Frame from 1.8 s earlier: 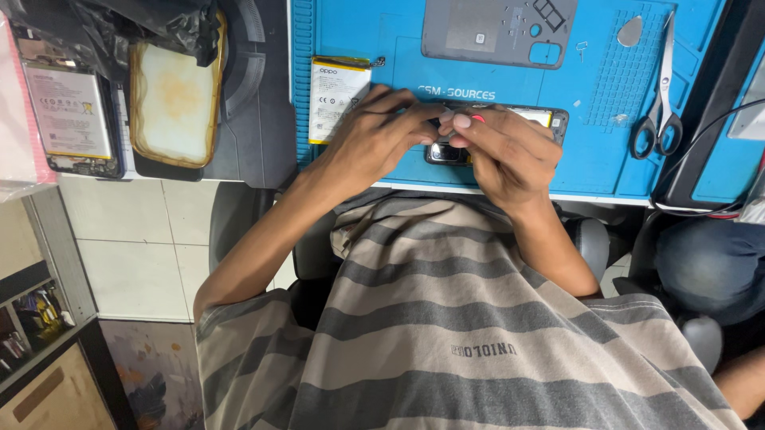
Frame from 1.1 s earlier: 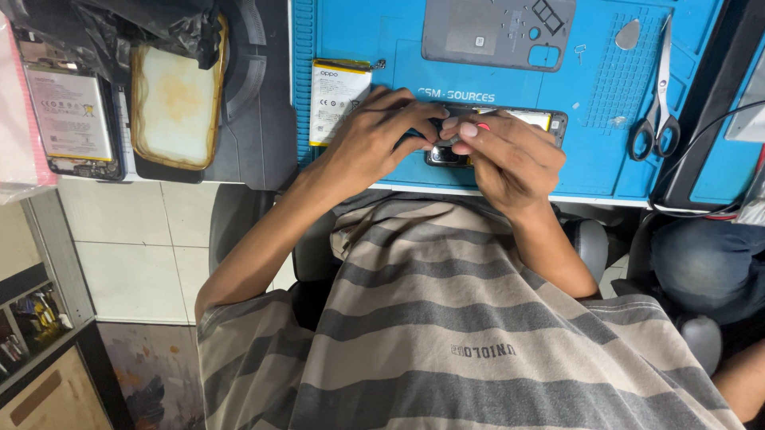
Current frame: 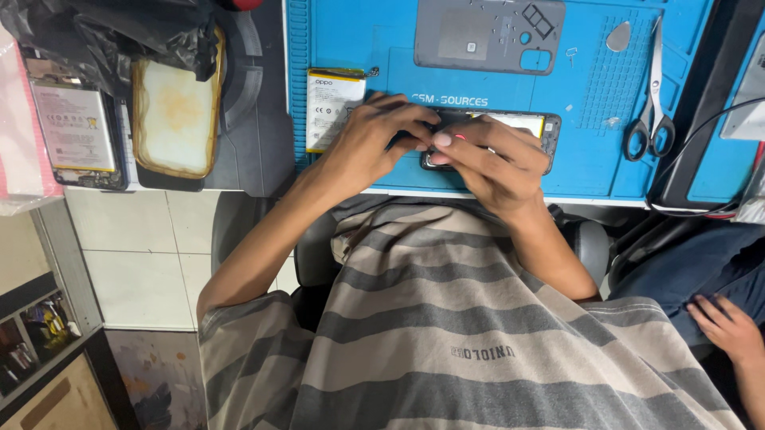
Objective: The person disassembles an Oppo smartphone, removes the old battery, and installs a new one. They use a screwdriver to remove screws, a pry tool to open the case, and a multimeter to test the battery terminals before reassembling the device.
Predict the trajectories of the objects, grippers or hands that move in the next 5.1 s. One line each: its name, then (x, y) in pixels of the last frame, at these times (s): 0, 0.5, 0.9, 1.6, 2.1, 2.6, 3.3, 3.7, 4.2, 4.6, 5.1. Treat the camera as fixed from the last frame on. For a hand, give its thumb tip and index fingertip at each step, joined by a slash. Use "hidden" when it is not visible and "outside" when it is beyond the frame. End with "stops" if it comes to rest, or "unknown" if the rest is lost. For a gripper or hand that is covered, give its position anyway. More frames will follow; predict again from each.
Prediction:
silver precision screwdriver with red cap: (447, 135) (450, 173) (476, 174) (538, 139) (507, 148) (523, 144) (496, 181) (486, 185) (498, 191) (507, 206) (539, 196)
left hand: (421, 142)/(431, 129) (448, 68)/(455, 54) (491, 26)/(501, 18) (472, 105)/(474, 94) (453, 152)/(443, 144) (473, 157)/(465, 150) (474, 194)/(481, 189) (461, 192)/(473, 188) (505, 59)/(498, 50) unknown
right hand: (431, 153)/(439, 138) (427, 193)/(434, 169) (454, 184)/(450, 176) (527, 139)/(577, 116) (503, 142)/(553, 126) (521, 137)/(564, 117) (486, 185)/(501, 182) (470, 193)/(488, 183) (482, 207)/(486, 202) (483, 220)/(496, 211) (543, 190)/(583, 182)

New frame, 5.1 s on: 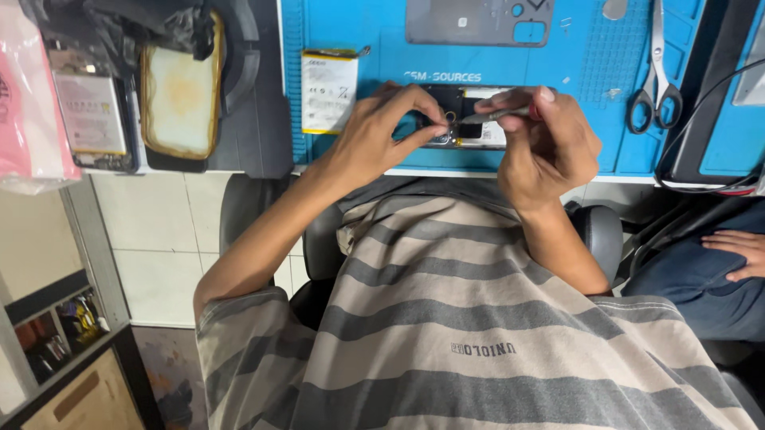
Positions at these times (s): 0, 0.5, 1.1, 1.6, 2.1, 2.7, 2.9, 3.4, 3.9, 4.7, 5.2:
silver precision screwdriver with red cap: (498, 115) (443, 146) (432, 150) (421, 155) (429, 158) (446, 156) (440, 150) (434, 144) (454, 122) (439, 122) (460, 117)
left hand: (442, 131)/(434, 116) (412, 157)/(403, 145) (413, 157)/(413, 148) (409, 144)/(411, 134) unknown
right hand: (506, 113)/(538, 87) (451, 137)/(466, 117) (443, 137)/(439, 134) (420, 155)/(425, 142) (422, 172)/(420, 156) (429, 166)/(435, 148) (440, 149)/(439, 139) (431, 147)/(438, 131) (473, 124)/(501, 95) (458, 110)/(449, 95) (479, 115)/(497, 84)

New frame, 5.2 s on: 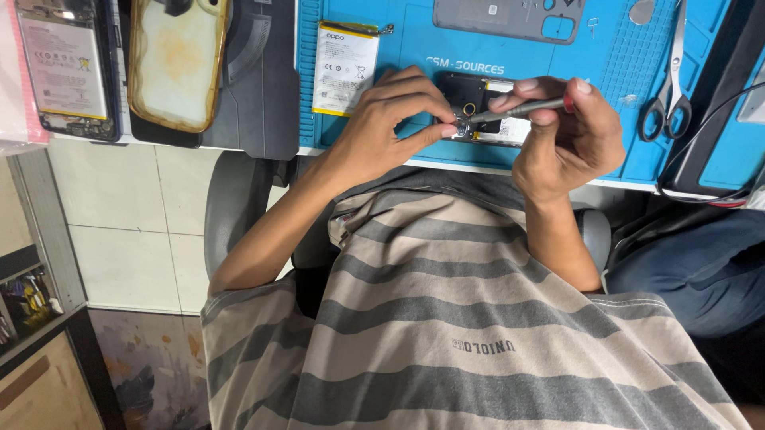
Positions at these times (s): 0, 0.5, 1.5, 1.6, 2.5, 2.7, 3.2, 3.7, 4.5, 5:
silver precision screwdriver with red cap: (524, 109) (489, 111) (469, 105) (468, 106) (476, 139) (487, 129) (700, 74) (756, 102) (733, 52) (693, 42)
left hand: (453, 134)/(449, 123) (445, 138)/(439, 124) (439, 126)/(440, 124) (438, 126)/(441, 123) (539, 12)/outside (546, 9)/outside (590, 79)/(587, 64) (650, 100)/(664, 66) (630, 85)/(647, 47) (606, 70)/(640, 34)
right hand: (542, 109)/(577, 77) (509, 96)/(513, 79) (487, 96)/(475, 85) (484, 96)/(473, 86) (458, 161)/(459, 137) (481, 146)/(472, 133) (722, 80)/outside outside (743, 35)/outside (690, 34)/(734, 10)

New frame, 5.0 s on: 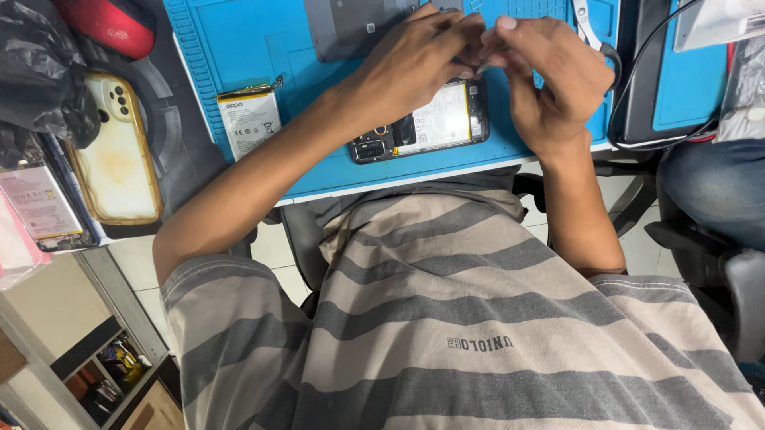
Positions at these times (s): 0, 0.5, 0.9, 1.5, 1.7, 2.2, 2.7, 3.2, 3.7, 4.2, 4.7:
silver precision screwdriver with red cap: (493, 50) (490, 74) (486, 56) (484, 72) (494, 66) (485, 56) (531, 31) (535, 61) (542, 100) (521, 69) (511, 59)
right hand: (497, 37)/(501, 19) (479, 73)/(491, 43) (479, 62)/(483, 30) (479, 60)/(494, 43) (483, 59)/(511, 28) (487, 47)/(496, 12) (538, 24)/outside (544, 47)/(576, 3) (544, 79)/(566, 62) (535, 55)/(532, 30) (521, 48)/(521, 15)

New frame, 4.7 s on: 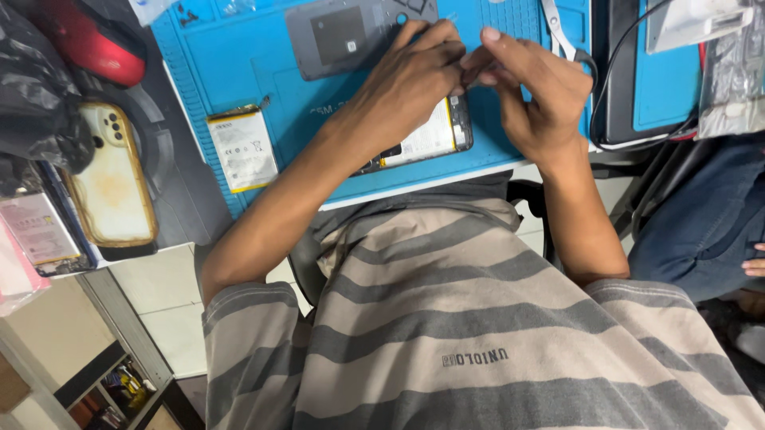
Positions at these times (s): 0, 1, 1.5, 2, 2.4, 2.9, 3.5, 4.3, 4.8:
silver precision screwdriver with red cap: (484, 68) (659, 192) (700, 426) outside outside outside outside (450, 354) (439, 219)
left hand: (457, 88)/(457, 87) (540, 176)/(538, 160) (619, 347)/(631, 351) (623, 405)/(629, 408) (609, 416)/(614, 418) (602, 429)/outside (594, 423)/outside (409, 299)/(406, 293) (415, 199)/(411, 190)
right hand: (495, 57)/(487, 25) (666, 202)/outside outside outside outside outside outside (474, 346)/(491, 380) (456, 193)/(454, 200)

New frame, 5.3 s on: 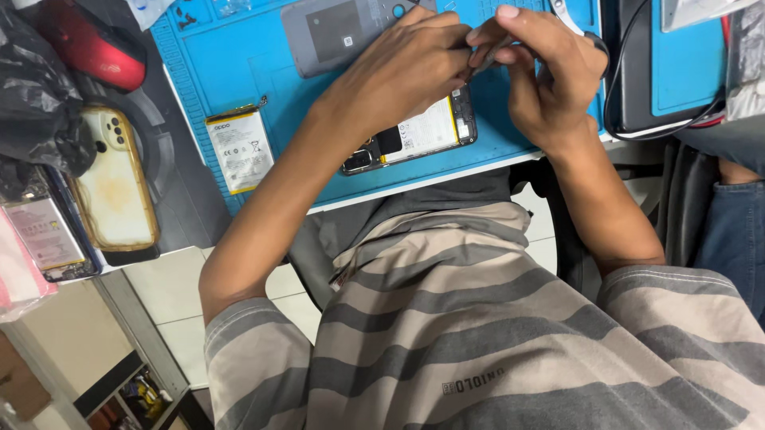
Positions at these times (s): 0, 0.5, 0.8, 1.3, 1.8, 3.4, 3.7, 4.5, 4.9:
silver precision screwdriver with red cap: (493, 55) (531, 13) outside (526, 5) (497, 17) outside outside outside outside
left hand: (466, 86)/(465, 76) (468, 79)/(460, 58) (474, 63)/(468, 46) (471, 63)/(464, 52) (460, 57)/(460, 62) outside outside (487, 39)/(473, 9) (490, 52)/(490, 27)
right hand: (510, 29)/(502, 8) (551, 5)/outside (568, 3)/outside outside (497, 2)/outside (490, 2)/outside (488, 12)/outside outside outside

